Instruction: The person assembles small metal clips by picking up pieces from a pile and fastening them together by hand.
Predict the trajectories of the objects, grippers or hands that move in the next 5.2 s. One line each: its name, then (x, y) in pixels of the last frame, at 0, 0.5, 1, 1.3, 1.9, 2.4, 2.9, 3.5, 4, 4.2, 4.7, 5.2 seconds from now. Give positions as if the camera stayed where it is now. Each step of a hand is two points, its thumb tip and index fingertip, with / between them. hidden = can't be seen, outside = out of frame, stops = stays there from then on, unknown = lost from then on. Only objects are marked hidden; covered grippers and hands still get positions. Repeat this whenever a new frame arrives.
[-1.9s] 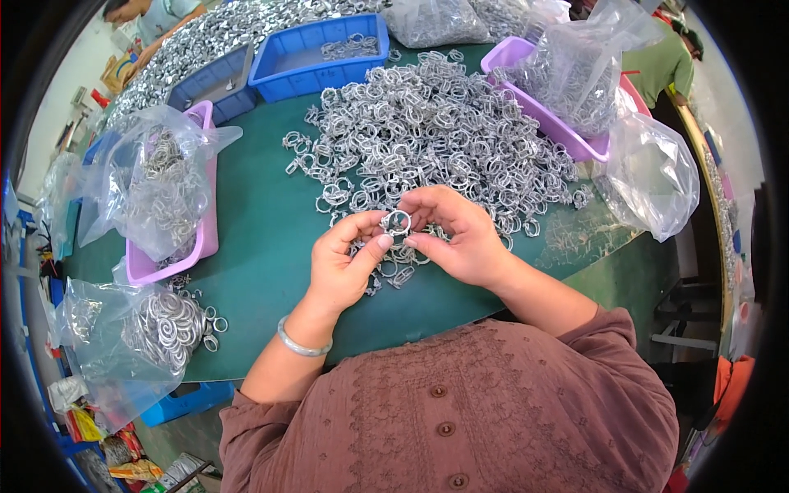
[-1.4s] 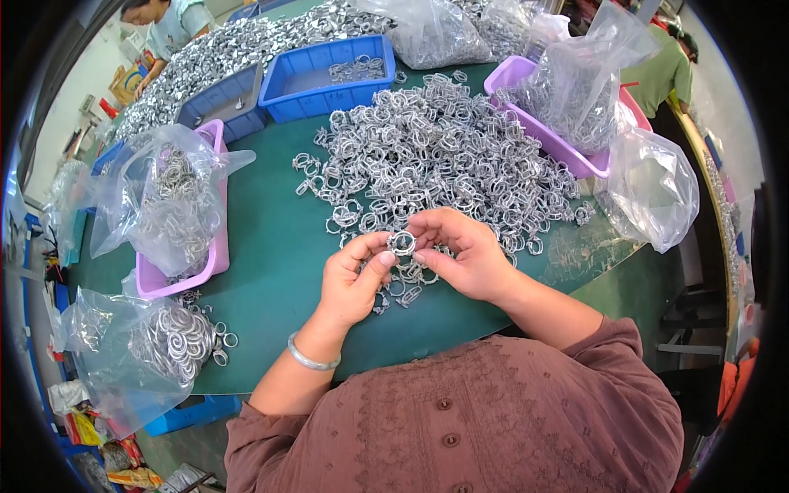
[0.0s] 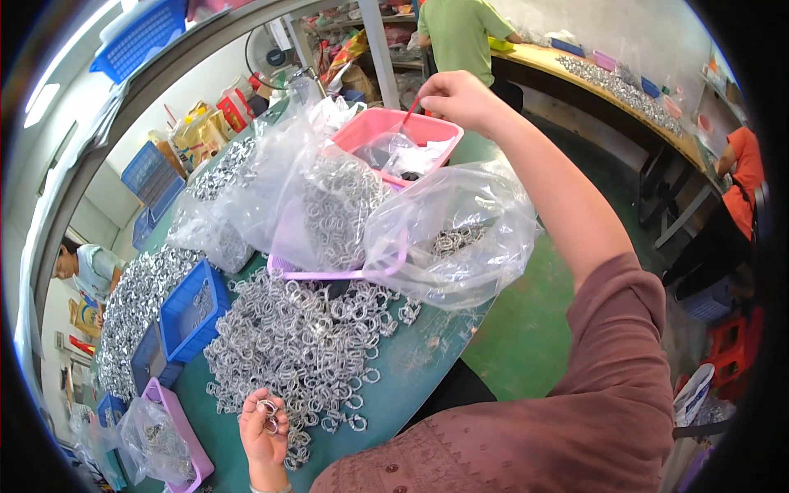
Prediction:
phone in clear plastic bag: (385, 152) (368, 152) (372, 153) (358, 140) (352, 93) (359, 95) (391, 62) (375, 89) (370, 94) (367, 103) (364, 138) (374, 148)
silver metal ring clip: (266, 408) (264, 399) (275, 392) (269, 387) (268, 389) (270, 389) (268, 379) (267, 386) (269, 386) (270, 386) (271, 389) (268, 399)
bunch of silver metal clips: (271, 424) (269, 415) (281, 407) (274, 402) (274, 404) (276, 404) (274, 394) (273, 401) (275, 403) (274, 403) (276, 404) (275, 417)
left hand: (259, 405)/(260, 392) (258, 393)/(258, 383) (268, 385)/(268, 374) (267, 384)/(265, 375) (266, 385)/(265, 376) (267, 384)/(265, 375) (266, 376)/(265, 365) (265, 380)/(263, 370) (266, 381)/(265, 372) (267, 382)/(265, 372) (268, 384)/(266, 375) (266, 395)/(265, 383)
right hand: (423, 105)/(420, 104) (375, 174)/(385, 154) (386, 178)/(382, 135) (382, 162)/(370, 119) (373, 128)/(383, 81) (376, 128)/(389, 78) (365, 97)/(417, 52) (360, 106)/(395, 76) (361, 117)/(388, 86) (360, 125)/(386, 93) (360, 160)/(383, 132) (384, 132)/(402, 123)

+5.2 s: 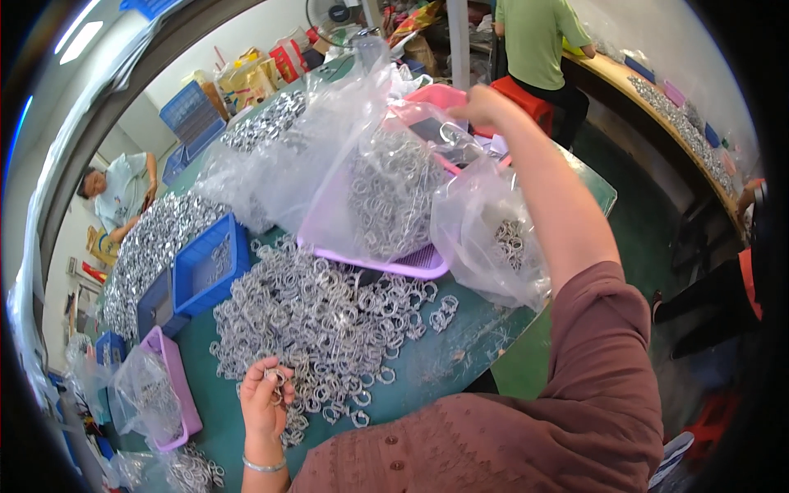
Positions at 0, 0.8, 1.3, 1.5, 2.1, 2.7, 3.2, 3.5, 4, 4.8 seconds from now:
silver metal ring clip: (272, 376) (265, 407) (270, 406) (269, 407) (269, 410) (270, 412) (275, 413) (276, 413) (258, 416) hidden
bunch of silver metal clips: (276, 396) (263, 425) (264, 426) (267, 428) (267, 431) (268, 432) (270, 433) (270, 432) (256, 425) (263, 434)
left hand: (271, 372)/(273, 360) (250, 405)/(267, 387) (253, 406)/(269, 392) (257, 407)/(270, 394) (258, 410)/(269, 397) (258, 411)/(271, 397) (263, 414)/(274, 402) (263, 413)/(274, 402) (246, 411)/(258, 399) (244, 410)/(265, 410)
right hand: (449, 116)/(469, 110) (279, 410)/(267, 393) (274, 414)/(273, 403) (272, 415)/(271, 405) (276, 419)/(270, 407) (279, 420)/(269, 409) (284, 415)/(278, 410) (286, 414)/(278, 410) (275, 380)/(268, 372) (260, 413)/(247, 396)

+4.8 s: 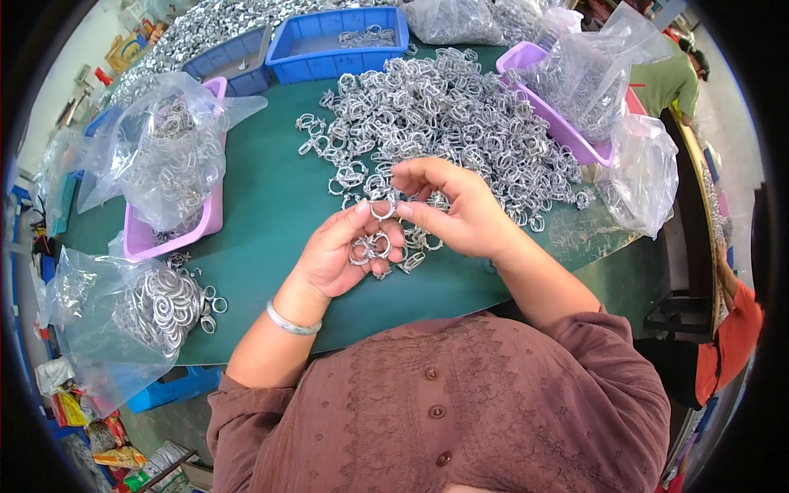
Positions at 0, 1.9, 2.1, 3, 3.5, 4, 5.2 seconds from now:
bunch of silver metal clips: (369, 248) (375, 245) (375, 244) (363, 229) (366, 233) (373, 242) (377, 244)
silver metal ring clip: hidden hidden hidden (410, 153) (403, 181) (390, 205) (394, 203)
left hand: (360, 201)/(394, 210) (378, 215)/(394, 212) (377, 212)/(394, 207) (353, 205)/(369, 195) (361, 203)/(381, 202) (379, 212)/(391, 209) (382, 215)/(389, 209)
right hand: (405, 206)/(396, 176) (410, 222)/(406, 173) (413, 220)/(408, 171) (419, 155)/(420, 142) (407, 187)/(405, 179) (405, 216)/(397, 186) (411, 214)/(410, 199)

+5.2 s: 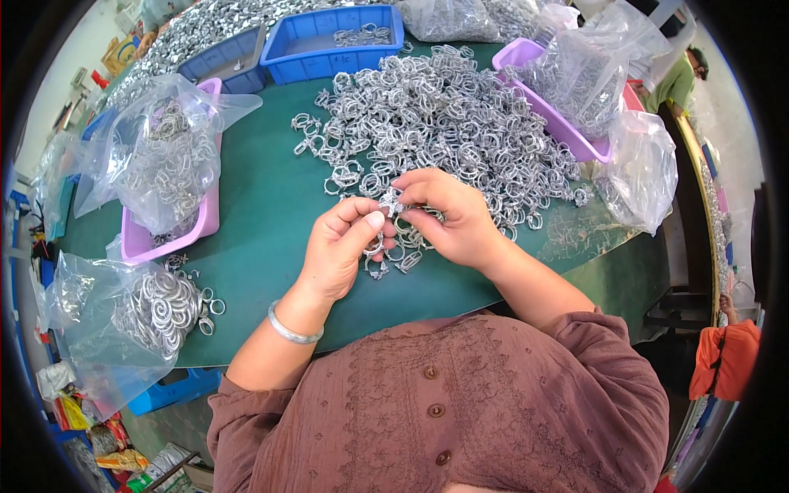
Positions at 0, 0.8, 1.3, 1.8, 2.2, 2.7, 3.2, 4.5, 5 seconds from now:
clear plastic bag of metal clips: (160, 153) (160, 153) (160, 153) (160, 153) (160, 153) (160, 153) (160, 153) (147, 141) (143, 139)
bunch of silver metal clips: (374, 244) (371, 244) (371, 246) (359, 232) (359, 232) (357, 233) (370, 243) hidden hidden
left hand: (378, 215)/(385, 208) (374, 210)/(389, 213) (377, 214)/(389, 214) (391, 228)/(388, 203) (391, 227)/(386, 201) (390, 230)/(383, 203) (367, 205)/(381, 194) (80, 100)/(78, 119) (89, 132)/(81, 151)
right hand: (408, 213)/(406, 198) (410, 220)/(406, 188) (414, 220)/(408, 190) (417, 219)/(414, 181) (419, 219)/(413, 180) (418, 221)/(414, 185) (412, 230)/(404, 216) (456, 206)/(455, 194) (451, 206)/(449, 192)

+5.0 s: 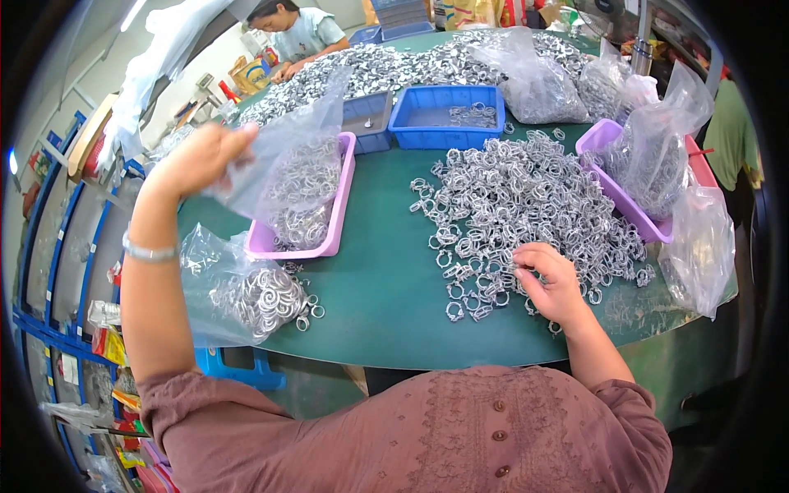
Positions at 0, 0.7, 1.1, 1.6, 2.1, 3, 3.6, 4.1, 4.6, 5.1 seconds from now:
clear plastic bag of metal clips: (293, 170) (259, 174) (289, 161) stops
left hand: (255, 152)/(242, 162) (180, 98)/(172, 110) (344, 193)/(343, 176) (483, 302)/(482, 278) (498, 303)/(500, 301) (491, 304)/(496, 297) (501, 300)/(502, 289) (499, 307)/(502, 279) (495, 306)/(499, 282) (493, 303)/(496, 282)
right hand: (522, 272)/(521, 261) (522, 265)/(521, 257) (506, 294)/(502, 280) (518, 285)/(518, 276) (515, 298)/(516, 289) (516, 296)/(515, 289) (528, 288)/(518, 283) (522, 301)/(516, 280) (518, 304)/(514, 282) (521, 297)/(513, 280)

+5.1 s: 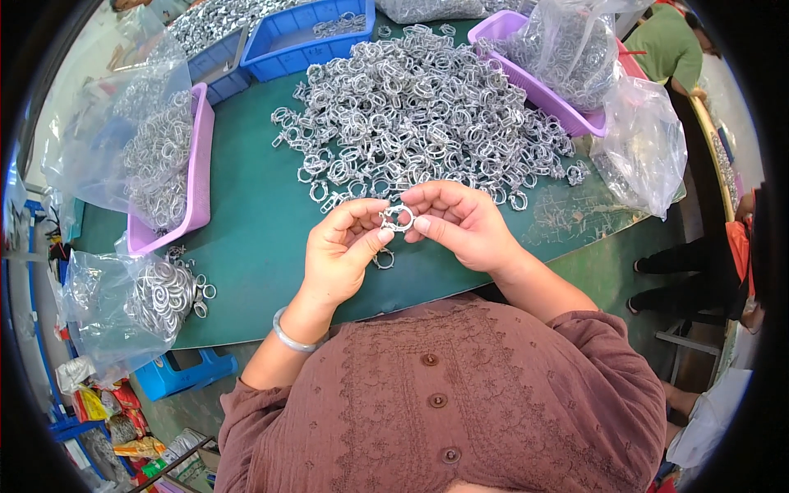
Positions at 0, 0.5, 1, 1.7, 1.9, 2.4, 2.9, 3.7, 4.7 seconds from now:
silver metal ring clip: (398, 218) (398, 220) (395, 224) (387, 235) (380, 237) (329, 246) hidden hidden hidden
silver metal ring clip: (383, 258) (383, 258) (383, 258) (383, 258) (383, 258) (383, 258) (383, 250) (386, 241) (386, 241)
left hand: (387, 233)/(384, 205) (385, 233)/(384, 204) (385, 239)/(385, 213) (380, 244)/(379, 218) (372, 241)/(376, 219) (331, 250)/(339, 219) (364, 247)/(373, 243) (369, 247)/(381, 230) (372, 245)/(379, 241)
right hand: (420, 219)/(405, 199) (417, 220)/(403, 214) (416, 231)/(406, 205) (409, 239)/(397, 205) (406, 237)/(394, 205) (397, 269)/(402, 249) (397, 262)/(394, 241) (401, 252)/(399, 235) (403, 247)/(399, 231)

